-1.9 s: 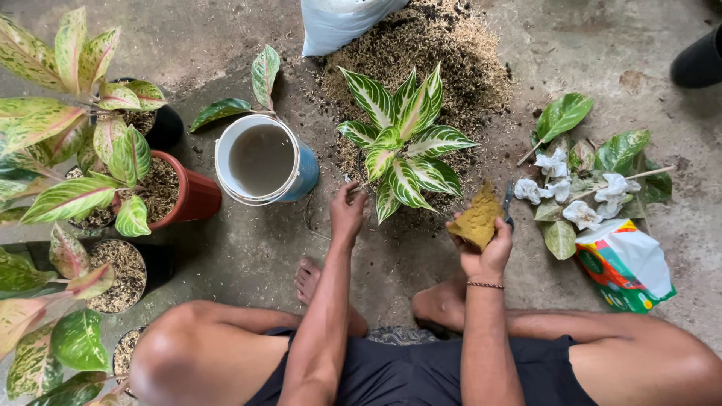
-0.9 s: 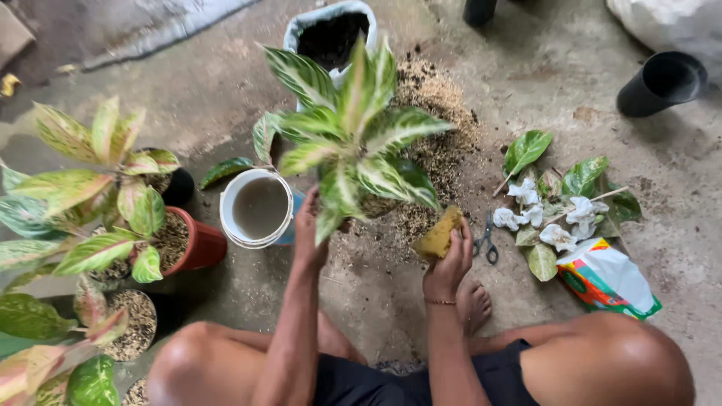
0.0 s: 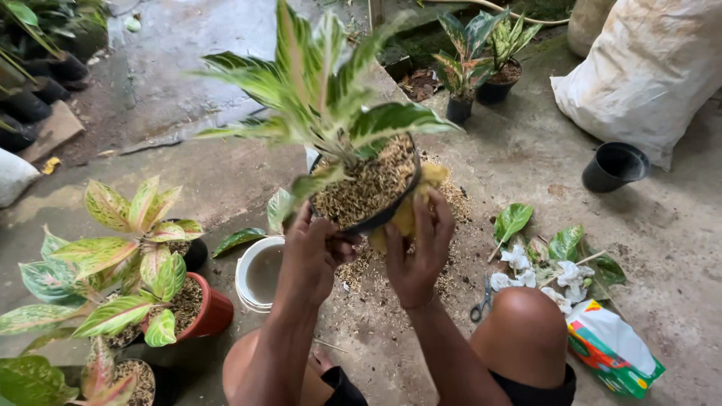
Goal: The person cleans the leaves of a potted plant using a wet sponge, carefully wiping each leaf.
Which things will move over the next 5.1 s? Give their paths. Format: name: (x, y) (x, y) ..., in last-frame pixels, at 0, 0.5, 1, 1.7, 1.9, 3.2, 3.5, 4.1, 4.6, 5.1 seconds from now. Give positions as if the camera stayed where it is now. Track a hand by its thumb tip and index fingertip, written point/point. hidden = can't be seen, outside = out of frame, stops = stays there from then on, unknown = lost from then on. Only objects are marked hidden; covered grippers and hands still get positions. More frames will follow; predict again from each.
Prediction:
green and white variegated plant in black pot: (350, 152) (314, 155) (295, 163) (191, 181) (160, 200) (128, 211) (137, 210) (130, 215) stops
yellow sponge: (415, 197) (378, 194) (387, 175) (262, 264) (267, 277) hidden (268, 271) hidden hidden hidden
left hand: (335, 231)/(312, 211) (308, 233)/(299, 211) (288, 244)/(277, 216) (195, 257)/(178, 241) (163, 273)/(148, 259) (137, 275)/(124, 262) (144, 272)/(130, 259) (136, 277)/(119, 264) stops
right hand: (393, 225)/(422, 200) (377, 203)/(384, 188) (375, 176)/(373, 173) (272, 279)/(263, 264) (268, 284)/(264, 276) (268, 279)/(270, 279) (272, 275)/(258, 259) (264, 272)/(275, 277) (273, 273)/(253, 255) (251, 278)/(263, 275)

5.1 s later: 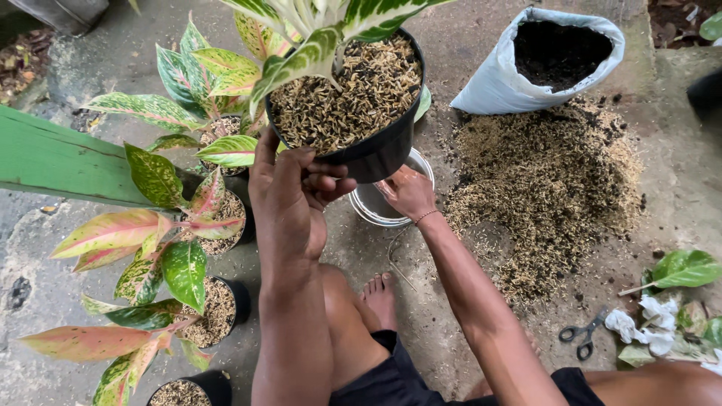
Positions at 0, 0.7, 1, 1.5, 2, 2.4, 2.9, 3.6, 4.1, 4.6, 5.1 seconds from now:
green and white variegated plant in black pot: (336, 70) (340, 72) (340, 72) (336, 71) (363, 59) (472, 69) (518, 91) (511, 88) (501, 86) (473, 77) (517, 95)
yellow sponge: hidden hidden hidden hidden (445, 166) (599, 134) (621, 132) (588, 144) (585, 209) (657, 176) (651, 153)
left hand: (312, 159)/(288, 128) (314, 159)/(291, 127) (314, 160)/(291, 129) (311, 160)/(289, 130) (336, 158)/(312, 129) (427, 177)/(412, 148) (474, 199)/(437, 154) (447, 197)/(429, 154) (460, 200)/(447, 164) (431, 179)/(427, 148) (460, 201)/(459, 151)
right hand: (378, 186)/(388, 188) (387, 192)/(390, 201) (388, 192)/(390, 199) (388, 182)/(395, 199) (442, 179)/(457, 164) (553, 193)/(604, 145) (612, 166)/(623, 137) (599, 162)/(551, 151) (525, 238)/(590, 216) (667, 215)/(667, 156) (626, 181)/(640, 147)

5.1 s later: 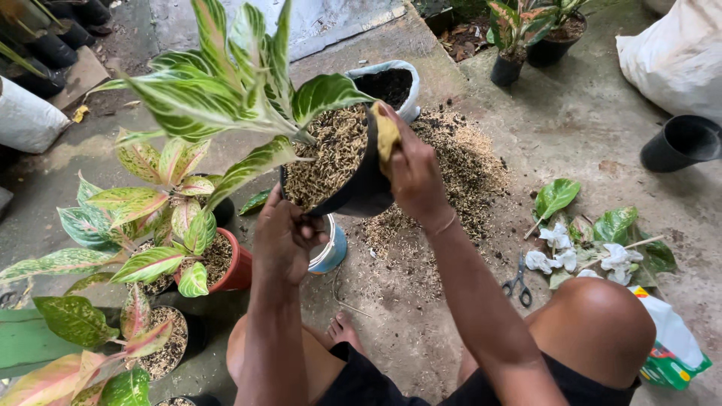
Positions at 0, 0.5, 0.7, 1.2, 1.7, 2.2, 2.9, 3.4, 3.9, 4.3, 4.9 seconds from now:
green and white variegated plant in black pot: (305, 133) (327, 139) (329, 130) (317, 131) (346, 134) (364, 139) (387, 150) (363, 137) (359, 136) (355, 138) (338, 138)
yellow sponge: (385, 134) (403, 119) (401, 168) (406, 208) (409, 226) (415, 230) (475, 210) (449, 145) (413, 188) (428, 163) (401, 197)
left hand: (303, 216)/(295, 184) (320, 217)/(321, 192) (324, 212)/(319, 190) (320, 210)/(305, 191) (346, 206)/(313, 190) (366, 212)/(330, 192) (347, 211)/(349, 197) (344, 206)/(336, 199) (350, 207)/(337, 201) (351, 212)/(337, 204) (347, 207)/(330, 203)
right hand: (384, 156)/(377, 133) (400, 157)/(391, 146) (402, 206)/(412, 166) (416, 223)/(416, 206) (391, 202)/(390, 217) (404, 210)/(406, 214) (474, 177)/(462, 178) (441, 168)/(438, 161) (390, 228)/(415, 187) (419, 192)/(422, 171) (377, 240)/(376, 208)

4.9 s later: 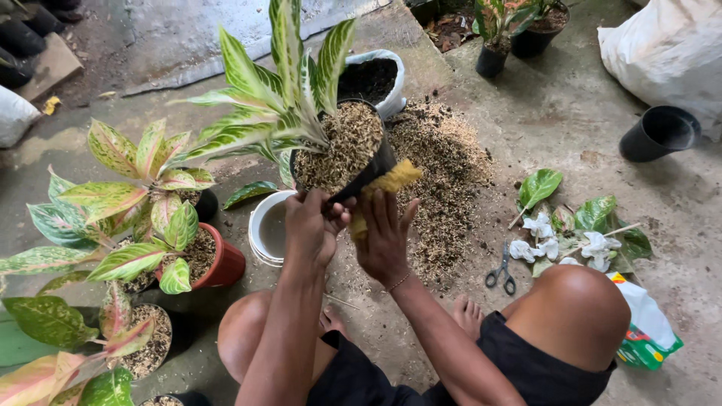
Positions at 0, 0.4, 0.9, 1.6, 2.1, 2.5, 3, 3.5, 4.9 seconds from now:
yellow sponge: (386, 189) (398, 144) (400, 155) (398, 152) (386, 194) (418, 190) (385, 228) (388, 242) (467, 142)
left hand: (331, 200)/(315, 196) (330, 203)/(318, 201) (334, 197)/(323, 198) (329, 206)/(311, 200) (324, 202)/(311, 199) (320, 201)/(313, 203) (319, 199)/(305, 196) (333, 201)/(313, 196) (313, 202)/(304, 201)
right hand: (362, 233)/(361, 201) (401, 172)/(393, 154) (395, 187)/(393, 162) (399, 170)/(396, 139) (378, 233)/(393, 192) (421, 216)/(418, 196) (388, 233)/(391, 225) (379, 188)/(384, 215) (472, 155)/(486, 138)

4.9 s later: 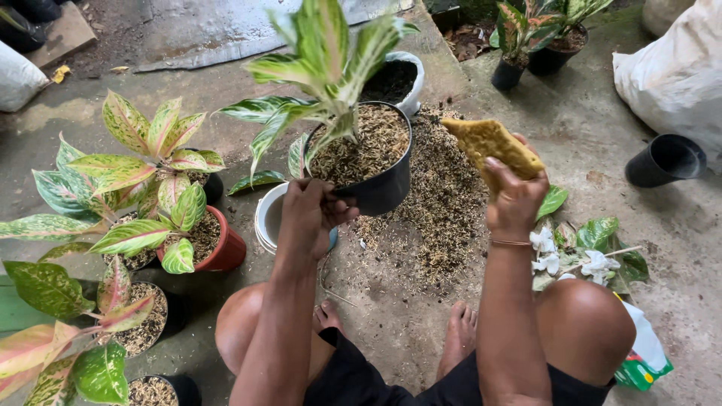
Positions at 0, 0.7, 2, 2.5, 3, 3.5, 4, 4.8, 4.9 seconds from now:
green and white variegated plant in black pot: (346, 124) (383, 129) (357, 125) (352, 123) (345, 122) (342, 125) (361, 128) (344, 119) (338, 117)
yellow sponge: (492, 148) (451, 158) (430, 169) (405, 210) (427, 140) (419, 164) (414, 193) (430, 155) (420, 171)
left hand: (333, 193)/(323, 190) (350, 195)/(342, 190) (352, 199)/(338, 194) (355, 198)/(346, 198) (345, 192)/(337, 193) (340, 194)/(334, 193) (356, 197)/(341, 194) (340, 192)/(330, 194) (341, 194)/(330, 193)
right hand: (496, 161)/(511, 145) (443, 193)/(452, 166) (429, 201)/(440, 168) (363, 248)/(390, 217) (418, 170)/(428, 138) (403, 209)/(433, 172) (381, 239)/(402, 206) (431, 180)/(431, 151) (402, 218)/(415, 180)

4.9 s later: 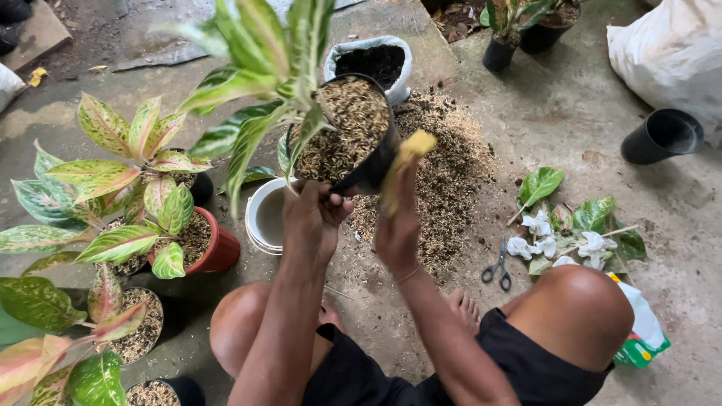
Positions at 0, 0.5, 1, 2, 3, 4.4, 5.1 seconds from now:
green and white variegated plant in black pot: (318, 111) (307, 112) (342, 115) (337, 121) (337, 114) (335, 116) (326, 118)
yellow sponge: (406, 164) (385, 230) (388, 237) (464, 158) (412, 155) (390, 199) (412, 189)
left hand: (327, 190)/(316, 190) (316, 189)/(301, 192) (336, 189)/(319, 183) (320, 195)/(310, 182) (337, 197)/(330, 195) (324, 195)/(308, 184) (315, 198)/(304, 187)
right hand: (391, 213)/(401, 173) (417, 207)/(403, 208) (398, 176)/(389, 201) (518, 135)/(493, 143) (387, 193)/(392, 165) (369, 216)/(374, 217) (423, 199)/(418, 197)

